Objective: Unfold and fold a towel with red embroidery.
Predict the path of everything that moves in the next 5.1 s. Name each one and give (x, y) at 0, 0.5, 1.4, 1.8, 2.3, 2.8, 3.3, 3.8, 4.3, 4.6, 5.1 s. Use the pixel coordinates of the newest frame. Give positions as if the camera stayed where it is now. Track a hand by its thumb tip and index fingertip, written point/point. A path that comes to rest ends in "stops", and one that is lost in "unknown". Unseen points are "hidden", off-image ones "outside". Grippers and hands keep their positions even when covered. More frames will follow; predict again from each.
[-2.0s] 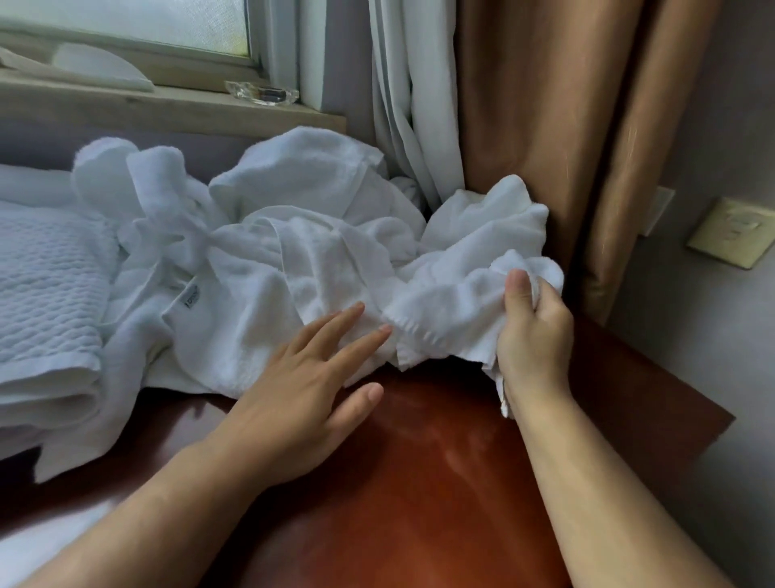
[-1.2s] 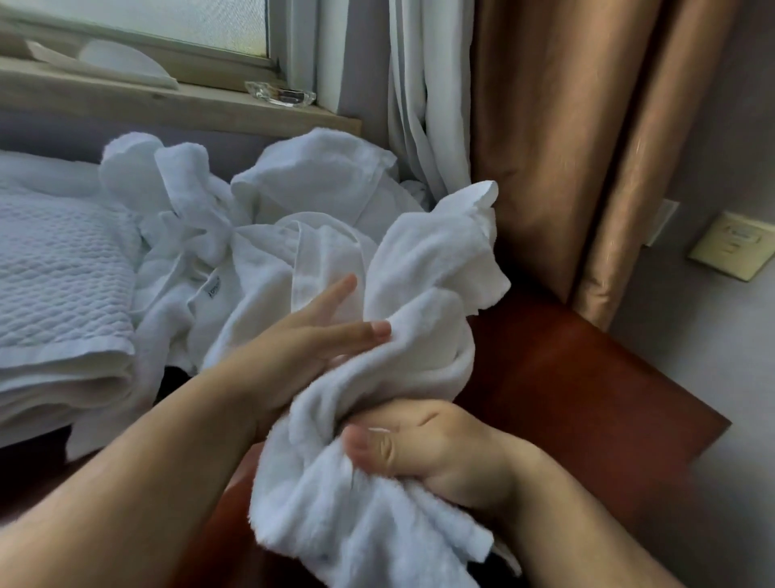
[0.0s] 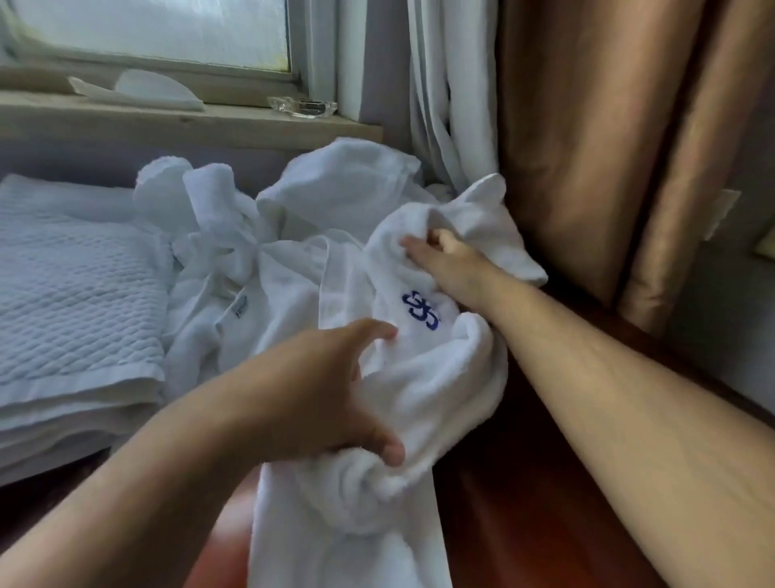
white towel with red embroidery: (381, 455) (317, 382) (204, 407) (232, 397) (325, 476) (319, 425) outside (282, 561) outside outside outside
white towel with blue embroidery: (442, 267) (433, 249) (421, 271) stops
left hand: (410, 466)/(408, 320) (256, 257)/(284, 231) (75, 170)/(153, 200) (76, 136)/(174, 262) (343, 463)/(324, 405) (323, 398)/(297, 375) (292, 585)/(182, 499) outside/(102, 521) outside outside outside
right hand: (401, 236)/(414, 246) (382, 321)/(365, 279) (330, 346)/(332, 296) (351, 265)/(379, 280) (383, 367)/(390, 351) (372, 319)/(370, 322) (388, 562)/(356, 518) (354, 492)/(410, 387) (214, 437)/(235, 381) (204, 453)/(207, 365) outside/(191, 527)

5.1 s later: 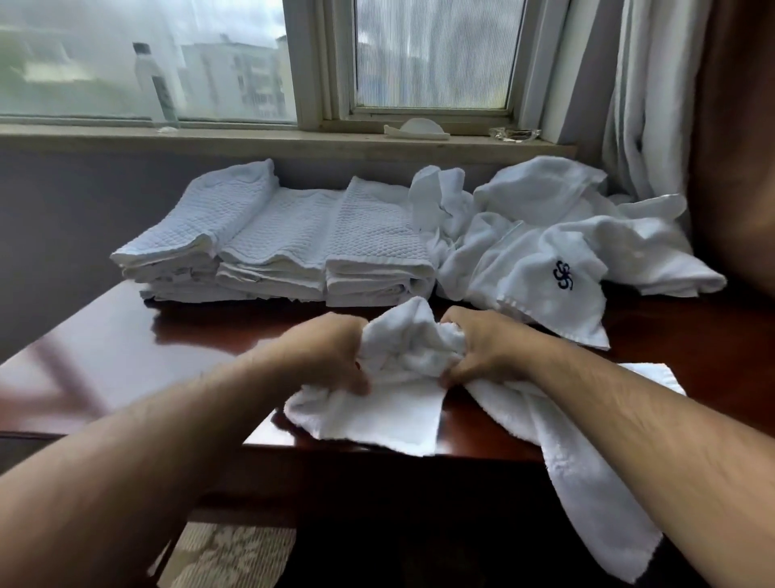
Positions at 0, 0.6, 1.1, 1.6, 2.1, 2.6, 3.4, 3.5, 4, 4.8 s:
white towel with red embroidery: (430, 376) (423, 365) (443, 395) (420, 394) (409, 424) (408, 434) (420, 421) (419, 428) (435, 419) (460, 416)
left hand: (366, 386)/(370, 353) (363, 378)/(325, 385) (390, 393)/(372, 330) (327, 327)/(289, 323) (398, 393)/(372, 326) (407, 376)/(370, 321) (424, 332)/(434, 311) (475, 370)/(462, 340) (466, 352)/(447, 322) (541, 375)/(532, 341)
right hand: (441, 382)/(442, 334) (413, 353)/(421, 321) (488, 369)/(489, 380) (452, 355)/(472, 350) (451, 345)/(458, 356) (464, 389)/(493, 408) (466, 293)/(481, 286) (468, 302)/(489, 301) (565, 360)/(579, 359) (579, 415)/(584, 422)

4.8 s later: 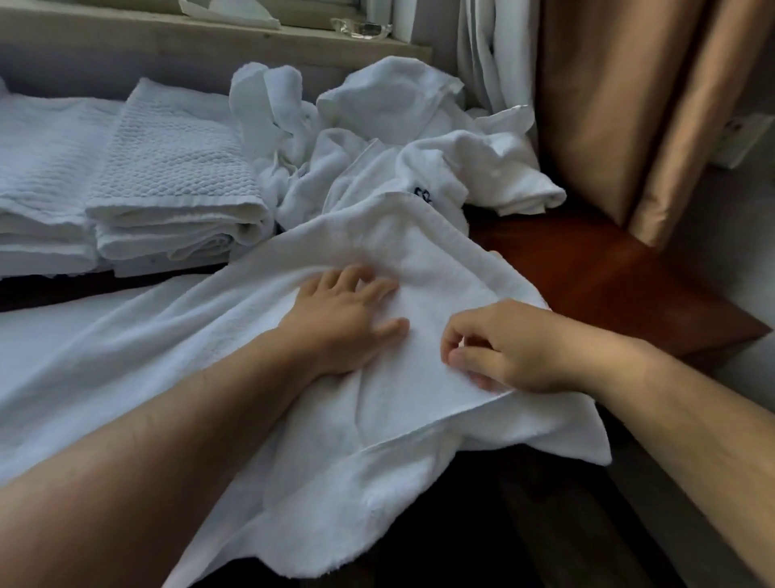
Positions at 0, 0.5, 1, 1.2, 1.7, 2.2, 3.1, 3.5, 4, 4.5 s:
white towel with red embroidery: (321, 388) (309, 402) (295, 419) (282, 419) (288, 412) (364, 367) (398, 351) (386, 381) (387, 384) (379, 362)
left hand: (407, 320)/(397, 281) (397, 313)/(401, 290) (386, 308)/(387, 318) (383, 310)/(387, 317) (395, 363)/(394, 305) (449, 304)/(435, 285) (416, 261)/(414, 209) (463, 300)/(488, 277) (467, 309)/(422, 283) (414, 268)/(407, 258)
right hand: (446, 359)/(451, 366) (469, 459)/(447, 470) (367, 455)/(327, 459) (389, 537)/(351, 565) (468, 297)/(477, 309) (505, 256)/(528, 267) (549, 201)/(551, 226) (492, 246)/(513, 268) (569, 243)/(555, 243) (536, 222)/(521, 222)

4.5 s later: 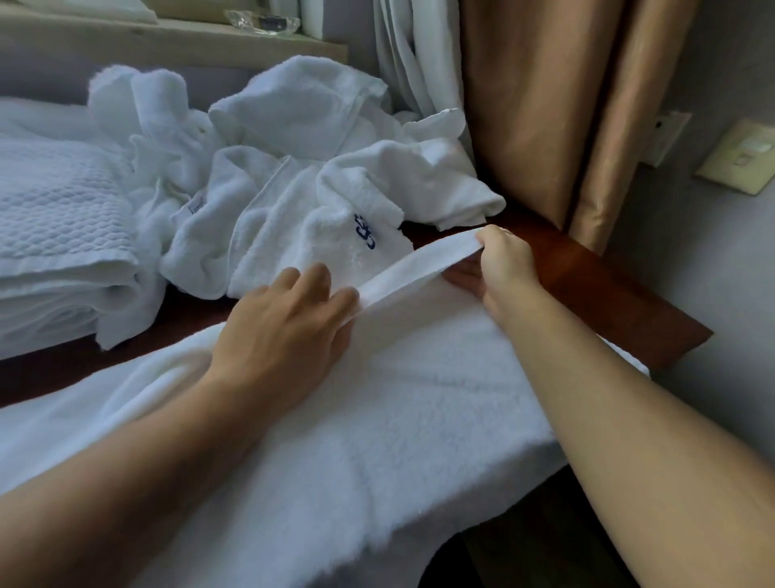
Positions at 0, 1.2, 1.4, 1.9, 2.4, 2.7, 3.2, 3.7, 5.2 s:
white towel with red embroidery: (315, 430) (328, 498) (323, 500) (316, 505) (308, 504) (283, 508) (257, 512) (262, 492) (238, 564)
left hand: (345, 316)/(336, 304) (439, 402)/(439, 402) (440, 403)/(433, 408) (437, 402)/(431, 410) (444, 413)/(431, 401) (392, 422)/(351, 392) (292, 423)/(242, 403) (264, 406)/(239, 370) outside
right hand: (479, 242)/(462, 242) (565, 287)/(575, 317) (561, 292)/(570, 323) (588, 313)/(581, 292) (501, 304)/(508, 308) (420, 317)/(443, 286) (326, 344)/(334, 323) (343, 314)/(366, 320) (54, 568)/(47, 555)

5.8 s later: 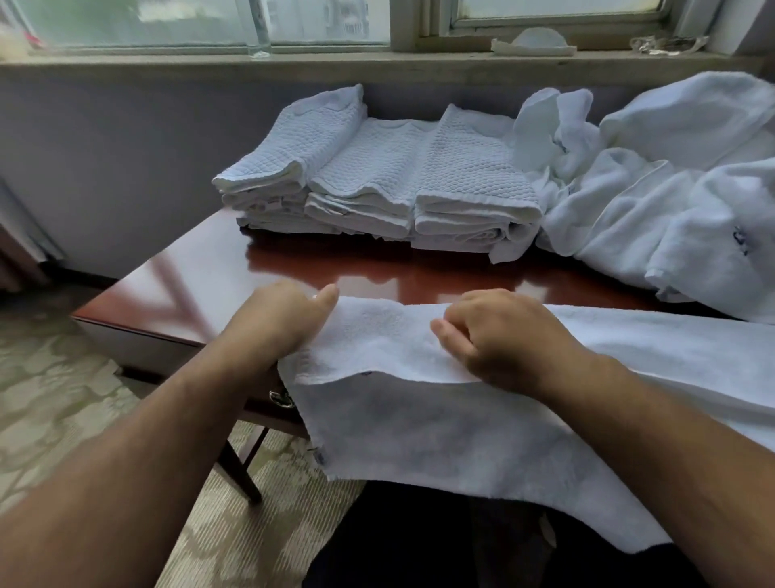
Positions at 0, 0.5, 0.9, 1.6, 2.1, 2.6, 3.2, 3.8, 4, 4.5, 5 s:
white towel with red embroidery: (569, 400) (547, 404) (544, 401) (534, 398) (586, 405) (551, 380) (582, 398) (609, 417) (604, 415) (607, 416) (623, 419)
left hand: (332, 286)/(305, 312) (313, 274)/(302, 300) (299, 300)/(299, 292) (329, 281)/(337, 273) (482, 322)/(427, 285) (479, 293)/(433, 258) (745, 382)/(741, 334) (759, 356)/(729, 359) (759, 362)/(740, 362) (774, 366)/(745, 368) outside/(751, 371)
right hand: (432, 316)/(468, 343) (444, 296)/(442, 306) (416, 335)/(430, 303) (433, 315)/(445, 283) (608, 329)/(686, 332) (604, 303)/(679, 296) outside outside outside outside outside

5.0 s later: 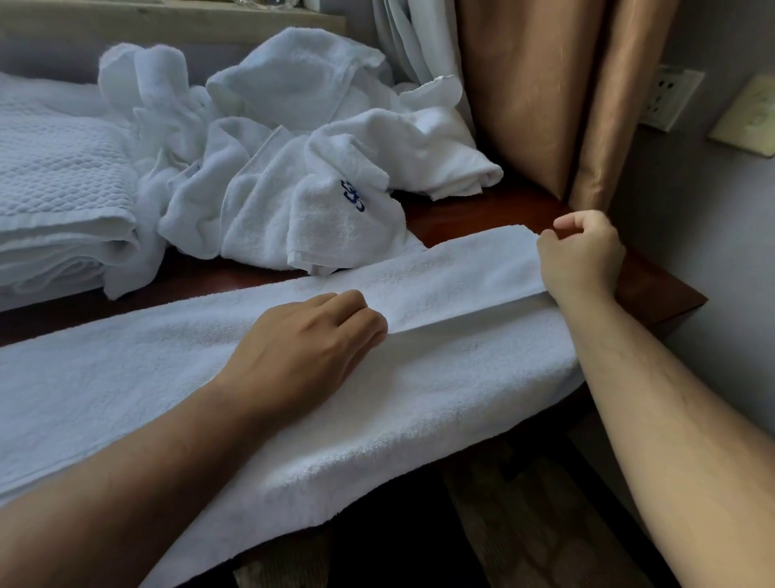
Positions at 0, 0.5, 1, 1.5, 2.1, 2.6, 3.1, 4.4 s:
white towel with red embroidery: (309, 418) (309, 414) (309, 410) (276, 396) (275, 393) (266, 361) (321, 343) (225, 397)
left hand: (379, 327)/(370, 330) (388, 309)/(376, 326) (411, 336)/(403, 280) (470, 381)/(479, 339) (458, 374)/(468, 341) (441, 324)/(408, 346) (410, 246)/(391, 260) outside
right hand: (553, 233)/(556, 222) (509, 237)/(519, 226) (474, 250)/(492, 237) (598, 333)/(592, 359) (612, 340)/(635, 303) (535, 267)/(549, 277) (520, 213)/(535, 244) outside

